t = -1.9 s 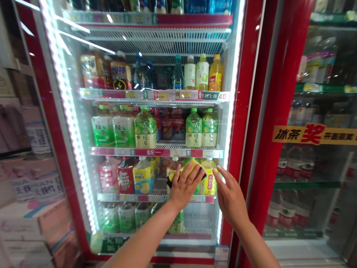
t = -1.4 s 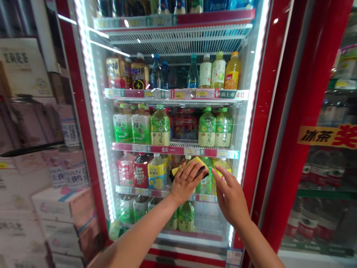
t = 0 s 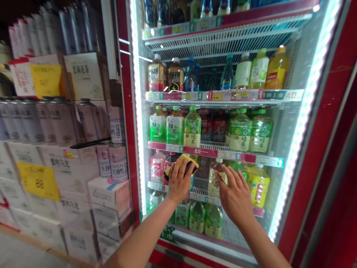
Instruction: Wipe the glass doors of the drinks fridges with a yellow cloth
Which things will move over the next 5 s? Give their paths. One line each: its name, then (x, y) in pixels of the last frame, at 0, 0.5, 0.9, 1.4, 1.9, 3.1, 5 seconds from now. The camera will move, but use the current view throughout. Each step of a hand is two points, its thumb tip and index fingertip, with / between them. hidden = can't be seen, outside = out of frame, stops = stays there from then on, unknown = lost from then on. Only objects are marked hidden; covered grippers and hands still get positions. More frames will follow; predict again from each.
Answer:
yellow and black cloth: (182, 167) (171, 166) (156, 163) (142, 166) (140, 169) (133, 168) (170, 173)
left hand: (186, 172)/(192, 163) (177, 172)/(177, 159) (163, 166)/(159, 154) (148, 168)/(145, 155) (145, 173)/(143, 160) (139, 172)/(135, 160) (174, 181)/(177, 169)
right hand: (223, 184)/(215, 173) (205, 184)/(198, 174) (200, 180)/(192, 170) (203, 181)/(191, 169) (199, 182)/(190, 170) (163, 199)/(158, 191) (214, 199)/(202, 193)

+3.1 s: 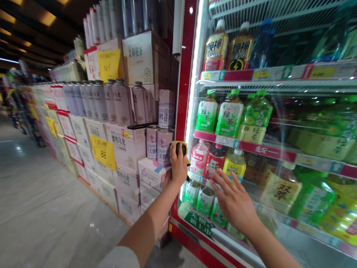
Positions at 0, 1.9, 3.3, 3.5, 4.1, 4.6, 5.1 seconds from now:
yellow and black cloth: (179, 151) (220, 164) (302, 187) (288, 177) (325, 177) (356, 198) outside
left hand: (184, 157)/(181, 144) (224, 174)/(231, 162) (298, 194)/(339, 194) (286, 184)/(325, 182) (321, 190)/outside (351, 211)/outside outside
right hand: (217, 192)/(209, 181) (290, 209)/(269, 197) (351, 227)/(331, 212) outside outside outside outside

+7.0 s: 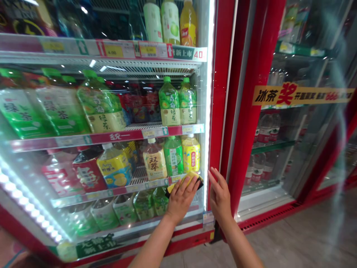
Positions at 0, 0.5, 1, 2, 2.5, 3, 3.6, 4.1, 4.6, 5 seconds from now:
yellow and black cloth: (185, 185) (168, 184) (150, 186) (117, 191) (90, 202) (65, 209) (16, 235) (4, 244) (21, 250) (14, 242)
left hand: (187, 189)/(199, 180) (166, 192)/(178, 182) (148, 196)/(159, 184) (115, 205)/(120, 194) (91, 217)/(89, 205) (73, 223)/(62, 209) (41, 230)/(6, 226) (27, 239)/outside (41, 246)/(16, 239) (31, 241)/(8, 237)
right hand: (214, 186)/(209, 172) (198, 187)/(189, 176) (182, 194)/(170, 185) (154, 203)/(141, 194) (131, 212)/(114, 203) (106, 219)/(85, 210) (91, 230)/(61, 226) (75, 241)/(51, 237) (66, 243)/(37, 240) (66, 234)/(38, 234)

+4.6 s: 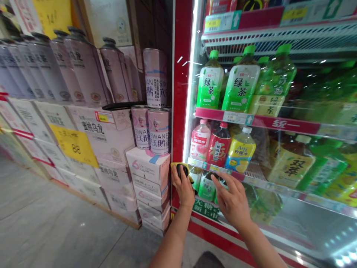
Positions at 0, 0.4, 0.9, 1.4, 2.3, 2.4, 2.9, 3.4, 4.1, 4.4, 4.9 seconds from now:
yellow and black cloth: (181, 173) (180, 165) (179, 174) (195, 173) (241, 179) (231, 178) (253, 189) (271, 202) (292, 185) (299, 203) (324, 213)
left hand: (186, 176)/(181, 164) (185, 170)/(180, 161) (183, 178)/(175, 169) (200, 178)/(198, 167) (242, 186)/(247, 176) (236, 184)/(238, 173) (251, 195)/(264, 190) (266, 206)/(287, 204) (293, 195)/(313, 187) (293, 210)/(327, 213) (318, 218)/outside
right hand: (221, 187)/(211, 175) (222, 181)/(215, 171) (231, 198)/(225, 189) (249, 196)/(241, 188) (283, 195)/(276, 186) (286, 196)/(277, 187) (299, 201)/(289, 196) (313, 209)/(302, 203) (345, 216)/(332, 208) (353, 218)/(344, 209) outside

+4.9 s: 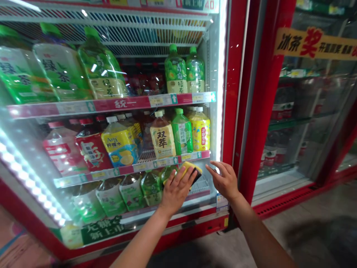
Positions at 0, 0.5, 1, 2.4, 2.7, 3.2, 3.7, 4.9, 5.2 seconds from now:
yellow and black cloth: (186, 175) (199, 174) (212, 167) (203, 184) (183, 186) (163, 196) (138, 202) (54, 258) (74, 251)
left hand: (189, 181)/(197, 170) (201, 180)/(214, 172) (215, 172)/(229, 164) (202, 186)/(214, 179) (186, 190)/(194, 182) (165, 197)/(173, 189) (136, 206)/(143, 198) (70, 250)/(38, 252) (101, 241)/(67, 251)
right hand: (215, 170)/(204, 165) (228, 176)/(220, 173) (242, 172)/(232, 165) (228, 174)/(218, 168) (215, 177)/(204, 171) (195, 183)/(183, 179) (172, 194)/(158, 193) (139, 221)/(119, 226) (143, 217)/(126, 221)

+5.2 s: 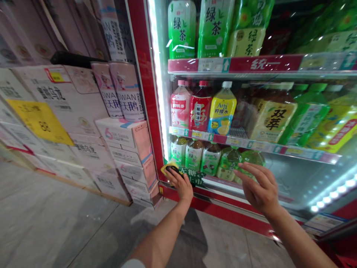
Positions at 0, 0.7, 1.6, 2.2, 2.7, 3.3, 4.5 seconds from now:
yellow and black cloth: (172, 172) (221, 175) (282, 198) (309, 201) (295, 203) (234, 182) (171, 163)
left hand: (184, 175)/(171, 170) (220, 181)/(237, 180) (284, 203)/(308, 210) (313, 213)/(341, 218) (288, 206)/(305, 207) (235, 192)/(246, 194) (171, 171)/(170, 159)
right hand: (245, 178)/(234, 174) (261, 200)/(250, 194) (324, 232)/(303, 212) outside outside/(350, 209) (296, 202)/(282, 193) (201, 174)/(192, 172)

